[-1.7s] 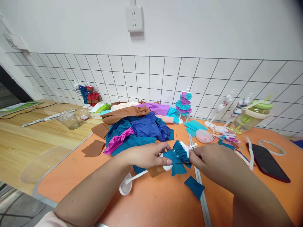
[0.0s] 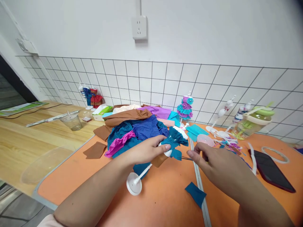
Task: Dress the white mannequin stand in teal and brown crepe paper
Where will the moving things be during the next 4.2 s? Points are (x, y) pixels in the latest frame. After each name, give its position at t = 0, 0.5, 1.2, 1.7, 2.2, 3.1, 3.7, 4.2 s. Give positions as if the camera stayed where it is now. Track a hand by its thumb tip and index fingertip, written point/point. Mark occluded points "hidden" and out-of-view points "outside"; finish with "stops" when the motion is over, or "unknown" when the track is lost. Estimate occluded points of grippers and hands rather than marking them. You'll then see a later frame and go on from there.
white mannequin stand dressed in teal and brown: (162, 155) (164, 156) (157, 155) (154, 151) (155, 149) (161, 146) (156, 138) (147, 144)
yellow and black thread snips: (188, 158) (187, 154) (191, 158) (205, 157) (188, 160) (197, 171) stops
left hand: (172, 146)/(170, 144) (173, 145)/(174, 139) (168, 140)/(167, 142) (156, 130)/(164, 142) (160, 142)/(162, 132) (160, 130)/(168, 130) (151, 122)/(158, 119) (150, 125)/(150, 117)
right hand: (192, 152)/(199, 159) (179, 150)/(179, 146) (190, 158)/(180, 154) (207, 160)/(200, 160) (193, 165)/(190, 161) (189, 149)/(184, 144) (152, 157)/(151, 155) (148, 162)/(147, 163)

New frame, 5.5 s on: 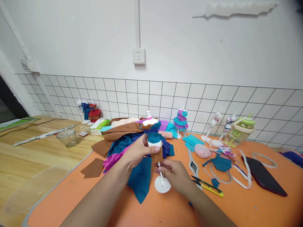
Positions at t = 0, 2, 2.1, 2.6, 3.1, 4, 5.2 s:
white mannequin stand dressed in teal and brown: (156, 153) (186, 139) stops
magenta crepe paper: (114, 161) (114, 161) (114, 161) (114, 161) (114, 161) (114, 161) (118, 170)
left hand: (162, 150)/(158, 140) (174, 217)/(177, 192) (175, 218)/(177, 192) (176, 220)/(178, 191) (175, 207)/(176, 195) (172, 205)/(175, 197) (133, 153)/(131, 150)
right hand: (159, 169)/(154, 170) (183, 150)/(182, 146) (188, 150)/(186, 145) (197, 179)/(195, 176) (207, 184)/(200, 179) (205, 183)/(201, 178) (205, 180)/(202, 177)

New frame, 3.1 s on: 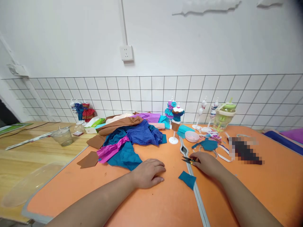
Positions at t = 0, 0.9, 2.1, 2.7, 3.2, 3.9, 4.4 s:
large teal crepe paper sheet: (125, 156) (125, 156) (125, 156) (125, 165) (135, 164) (138, 158) (139, 156)
left hand: (164, 181)/(167, 173) (162, 179)/(165, 175) (126, 142)/(124, 141) (133, 147)/(126, 150) (142, 151)/(136, 155) (141, 156)/(137, 147) (140, 154)/(139, 152)

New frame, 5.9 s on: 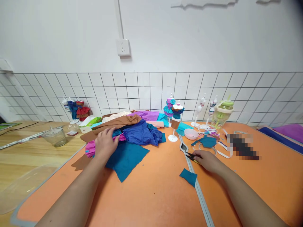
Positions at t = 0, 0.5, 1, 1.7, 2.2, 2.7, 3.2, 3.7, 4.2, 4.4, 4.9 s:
yellow and black thread snips: (192, 156) (193, 158) (193, 157) (192, 163) (202, 147) (179, 160) (185, 156) (178, 158) (176, 160) (177, 159) (183, 161)
brown crepe paper strip: (81, 163) (87, 141) (94, 112) (164, 162) (164, 161) (164, 169) (165, 165) (157, 169) (153, 189) (147, 187) (142, 185)
magenta crepe paper: (96, 146) (105, 147) stops
small teal crepe paper scrap: (188, 177) (188, 177) (188, 177) (190, 166) (195, 160) (200, 154) stops
right hand: (195, 157)/(194, 160) (196, 158)/(195, 161) (195, 158)/(195, 160) (191, 167)/(192, 167) (201, 150)/(197, 144) (175, 166)/(172, 155) (179, 165)/(174, 161) (171, 164)/(171, 164) (168, 168)/(169, 168) (169, 165)/(171, 166) (174, 162)/(173, 155)

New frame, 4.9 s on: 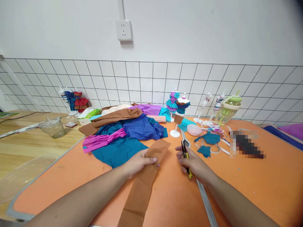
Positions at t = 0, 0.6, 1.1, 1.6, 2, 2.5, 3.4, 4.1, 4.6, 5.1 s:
yellow and black thread snips: (186, 158) (173, 166) (171, 159) (170, 159) (169, 159) (167, 160) (166, 161) hidden hidden hidden
brown crepe paper strip: (143, 183) (145, 184) (145, 182) (145, 186) (146, 187) (148, 188) (146, 190) (144, 191) stops
left hand: (159, 161)/(160, 157) (158, 153)/(160, 151) (157, 151)/(158, 147) (161, 157)/(164, 150) (163, 161)/(164, 152) (160, 156)/(164, 149) (163, 160)/(163, 150) (164, 161)/(164, 150) stops
right hand: (177, 158)/(176, 151) (171, 158)/(169, 168) (171, 157)/(171, 166) (171, 156)/(169, 167) (168, 159)/(170, 168) (167, 163)/(170, 170) (165, 163)/(169, 169) (165, 163)/(170, 175) (165, 162)/(172, 175) (164, 162)/(168, 173)

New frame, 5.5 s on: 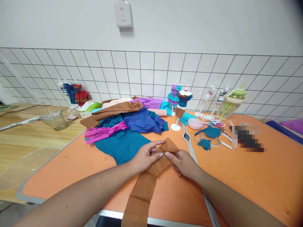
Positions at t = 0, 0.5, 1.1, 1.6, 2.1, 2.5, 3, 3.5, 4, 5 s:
yellow and black thread snips: hidden (180, 145) (183, 142) (185, 141) (174, 153) (173, 152) (169, 153) stops
brown crepe paper strip: (145, 181) (144, 181) (149, 179) (155, 178) (151, 168) (151, 167) (151, 170) (151, 170) (152, 171) (150, 176)
left hand: (165, 155)/(165, 144) (159, 144)/(156, 139) (165, 155)/(165, 144) (164, 151)/(166, 151) (158, 143)/(159, 137) (160, 145)/(161, 137) (162, 149)/(163, 140) (160, 146)/(161, 136) (163, 150)/(163, 138) (162, 150)/(165, 142)
right hand: (165, 153)/(166, 164) (179, 148)/(183, 145) (172, 147)/(174, 148) (174, 143)/(176, 145) (175, 147)/(175, 159) (175, 148)/(176, 159) (170, 150)/(174, 159) (170, 148)/(173, 158) (170, 148)/(174, 158) (169, 151)/(172, 158)

